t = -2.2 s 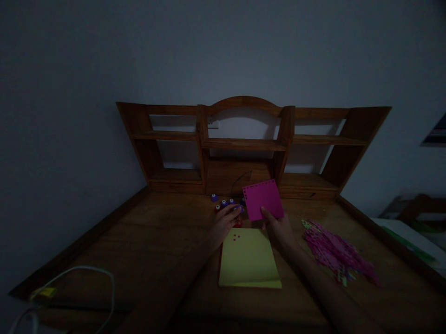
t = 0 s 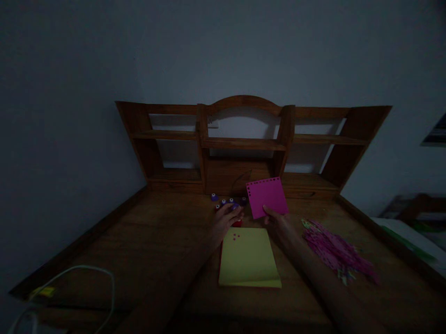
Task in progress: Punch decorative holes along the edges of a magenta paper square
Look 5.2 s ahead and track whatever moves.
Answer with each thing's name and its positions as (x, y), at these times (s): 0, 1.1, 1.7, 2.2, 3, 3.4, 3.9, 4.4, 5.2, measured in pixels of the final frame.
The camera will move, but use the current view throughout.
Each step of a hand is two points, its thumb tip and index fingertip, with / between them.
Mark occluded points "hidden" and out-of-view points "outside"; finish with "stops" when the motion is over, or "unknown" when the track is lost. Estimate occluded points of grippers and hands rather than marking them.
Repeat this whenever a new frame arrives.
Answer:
magenta paper square: (267, 198) (260, 201) (260, 201) (261, 201) (258, 202) (256, 205) stops
right hand: (266, 206)/(269, 213) (261, 210)/(263, 216) (261, 210)/(263, 216) (262, 210)/(263, 214) (259, 212)/(262, 217) (258, 213)/(261, 219) (258, 213)/(261, 220) (258, 213)/(262, 221) (256, 215)/(260, 224)

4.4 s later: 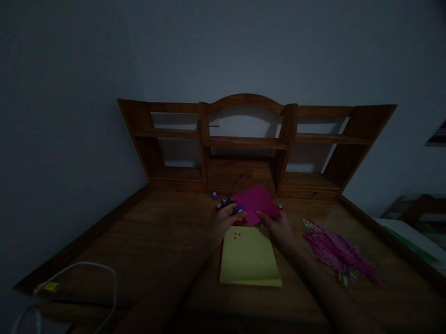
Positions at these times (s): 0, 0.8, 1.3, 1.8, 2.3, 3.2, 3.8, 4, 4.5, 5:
purple craft punch: (240, 210) (238, 210) (237, 209) (237, 209) (238, 209) (229, 204) (226, 203) (226, 203) (228, 204) (235, 202)
left hand: (245, 213)/(244, 207) (245, 212)/(243, 208) (245, 210)/(243, 207) (244, 210)/(244, 209) (245, 211)/(244, 208) (225, 196)/(233, 206) (222, 196)/(230, 204) (222, 197)/(229, 202) (230, 199)/(232, 202) (239, 205)/(238, 201)

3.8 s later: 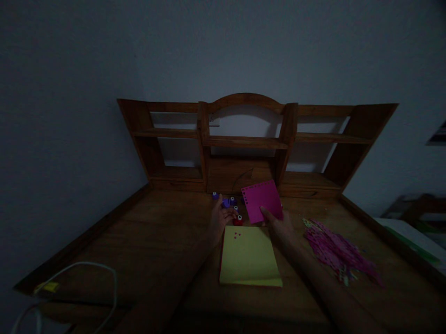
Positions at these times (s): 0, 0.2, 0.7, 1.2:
left hand: (222, 196)/(230, 204) (222, 196)/(229, 202) (230, 198)/(232, 201) (239, 205)/(238, 201)

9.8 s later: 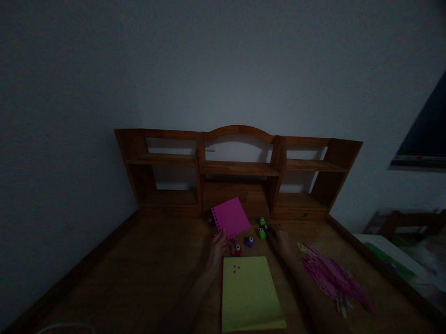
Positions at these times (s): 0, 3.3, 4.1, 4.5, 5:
green craft punch: (261, 222) (260, 223) (246, 235) (243, 238) (241, 238)
left hand: (227, 229)/(233, 235) (234, 233)/(235, 237) (233, 233)/(235, 240) (235, 234)/(235, 243) (231, 232)/(233, 243)
right hand: (269, 231)/(266, 227) (263, 223)/(261, 226) (244, 241)/(245, 231) (241, 244)/(242, 233) (241, 246)/(239, 234)

